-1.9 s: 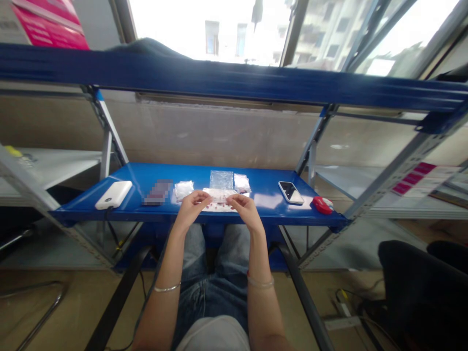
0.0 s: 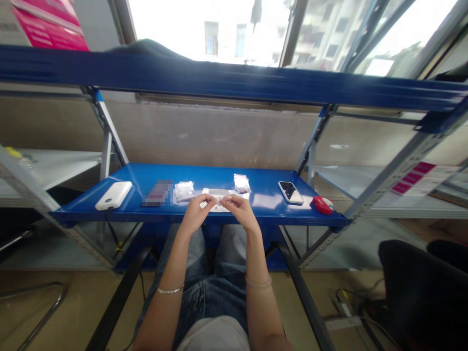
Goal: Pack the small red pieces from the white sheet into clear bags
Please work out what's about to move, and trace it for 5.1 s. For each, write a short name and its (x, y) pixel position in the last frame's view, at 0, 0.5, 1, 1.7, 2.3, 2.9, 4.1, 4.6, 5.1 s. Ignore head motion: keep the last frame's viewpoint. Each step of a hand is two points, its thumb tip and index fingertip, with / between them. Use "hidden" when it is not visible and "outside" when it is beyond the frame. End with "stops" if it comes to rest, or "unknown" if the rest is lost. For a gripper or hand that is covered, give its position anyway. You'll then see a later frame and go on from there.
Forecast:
clear zip bag: (217, 199) (217, 199) (219, 199) (219, 198) (218, 196) (213, 186) (182, 200) (184, 197) hidden
left hand: (217, 200)/(216, 203) (215, 199)/(214, 202) (217, 199)/(216, 203) (218, 198)/(220, 201) (216, 195)/(218, 201) (207, 196)/(208, 201) (177, 205)/(181, 201) (180, 202)/(185, 197) (185, 196)/(190, 190)
right hand: (222, 202)/(221, 202) (223, 199)/(222, 202) (224, 200)/(222, 201) (221, 201)/(221, 200) (223, 194)/(221, 196) (226, 194)/(222, 190) (181, 210)/(179, 206) (235, 185)/(238, 181) (252, 183)/(250, 182)

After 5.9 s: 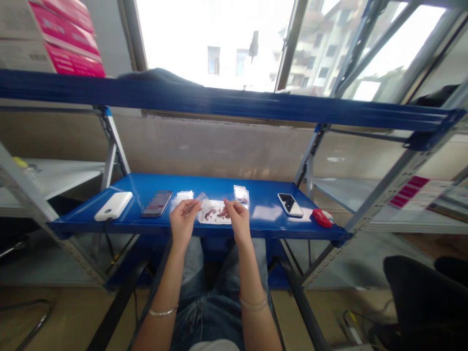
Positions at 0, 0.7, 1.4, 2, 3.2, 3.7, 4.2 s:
clear zip bag: (207, 206) (216, 214) (215, 218) (214, 218) (207, 214) (208, 211) (210, 216)
left hand: (201, 202)/(198, 202) (218, 217)/(220, 206) (214, 213)/(217, 215) (212, 209)/(215, 211) (206, 211)/(213, 208) (206, 214)/(209, 203) (208, 220)/(215, 213)
right hand: (224, 200)/(225, 212) (219, 210)/(214, 212) (215, 208)/(215, 216) (215, 208)/(214, 213) (208, 209)/(209, 216) (213, 202)/(209, 205) (211, 206)/(208, 207)

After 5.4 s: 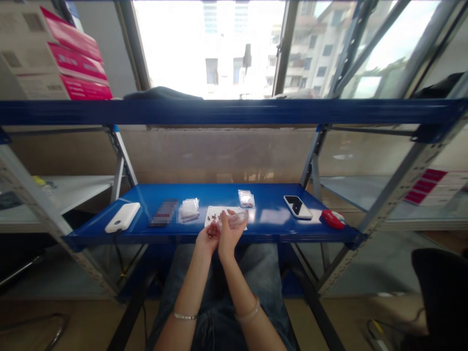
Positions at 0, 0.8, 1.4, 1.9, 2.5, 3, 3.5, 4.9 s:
clear zip bag: (237, 218) (257, 222) (249, 223) (225, 226) (222, 226) (211, 214) (193, 209) (207, 206)
right hand: (225, 212)/(246, 209) (257, 216)/(259, 215) (247, 213)/(249, 214) (226, 215)/(223, 218) (229, 210)/(226, 215) (239, 199)/(234, 202) unknown

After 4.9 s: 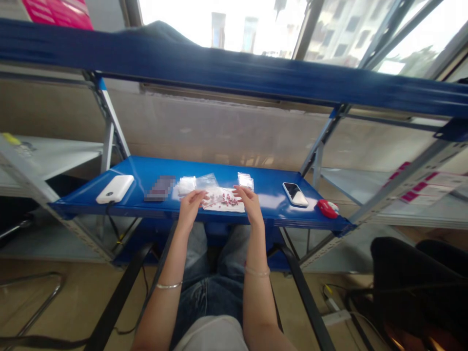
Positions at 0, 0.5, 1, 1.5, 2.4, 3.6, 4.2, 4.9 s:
clear zip bag: (208, 184) (223, 189) (224, 185) (225, 185) (223, 197) (222, 197) (221, 200) (215, 194)
left hand: (207, 192)/(208, 194) (218, 199)/(217, 199) (215, 200)/(213, 200) (217, 201)/(215, 201) (220, 202)/(219, 202) (218, 199)/(217, 202) (219, 201)/(220, 202) (208, 195)/(208, 195)
right hand: (237, 188)/(233, 188) (231, 208)/(230, 209) (231, 202)/(232, 204) (230, 201)/(230, 204) (227, 202)/(224, 202) (221, 202)/(220, 202) (220, 204)/(219, 207) (217, 196)/(225, 204)

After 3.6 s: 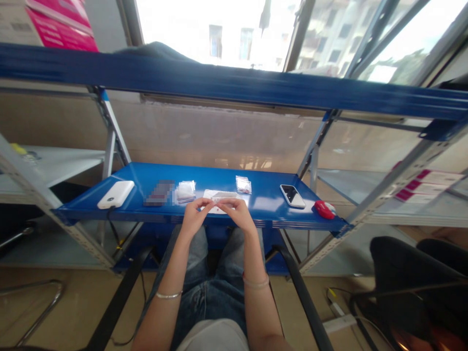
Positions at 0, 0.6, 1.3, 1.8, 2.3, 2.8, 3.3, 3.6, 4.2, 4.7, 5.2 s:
clear zip bag: (217, 200) (216, 202) (210, 197) (180, 196) (184, 202) (184, 200) (185, 197) (185, 197) hidden hidden hidden
clear zip bag: hidden hidden hidden hidden hidden hidden (244, 182) (245, 184) (216, 200) (220, 205) (222, 210)
left hand: (215, 202)/(214, 205) (216, 204)/(216, 205) (205, 198)/(205, 199) (181, 202)/(176, 195) (178, 204)/(177, 202) (181, 203)/(182, 201) (198, 199)/(201, 196) (201, 198)/(204, 197) (213, 197)/(211, 195) (220, 201)/(222, 197) (220, 204)/(221, 198)
right hand: (218, 204)/(216, 205) (217, 206)/(216, 210) (213, 199)/(221, 207) (183, 208)/(184, 197) (185, 218)/(187, 205) (188, 210)/(187, 200) (240, 189)/(240, 188) (248, 186)/(246, 185) (227, 198)/(228, 196) (224, 196)/(219, 202) (223, 202)/(219, 204)

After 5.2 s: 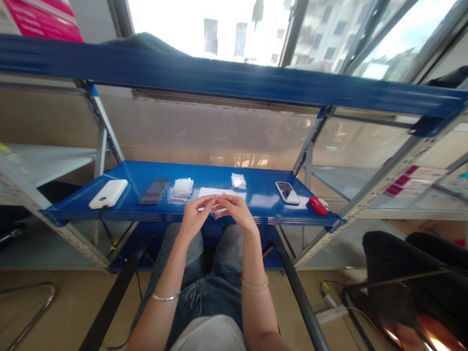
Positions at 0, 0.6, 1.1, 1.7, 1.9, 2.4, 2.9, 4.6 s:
clear zip bag: (217, 208) (217, 210) (205, 208) (200, 207) (198, 204) (203, 204) (204, 203) (186, 192)
left hand: (215, 201)/(217, 196) (215, 202)/(215, 205) (204, 198)/(204, 202) (198, 197)/(199, 201) (198, 196)/(195, 195) (203, 205)/(206, 195) (204, 205)/(209, 194) unknown
right hand: (218, 199)/(214, 201) (217, 200)/(216, 206) (204, 197)/(205, 206) (202, 203)/(205, 210) (201, 201)/(202, 209) (205, 204)/(208, 212) (208, 191)/(203, 195) (182, 211)/(210, 187)

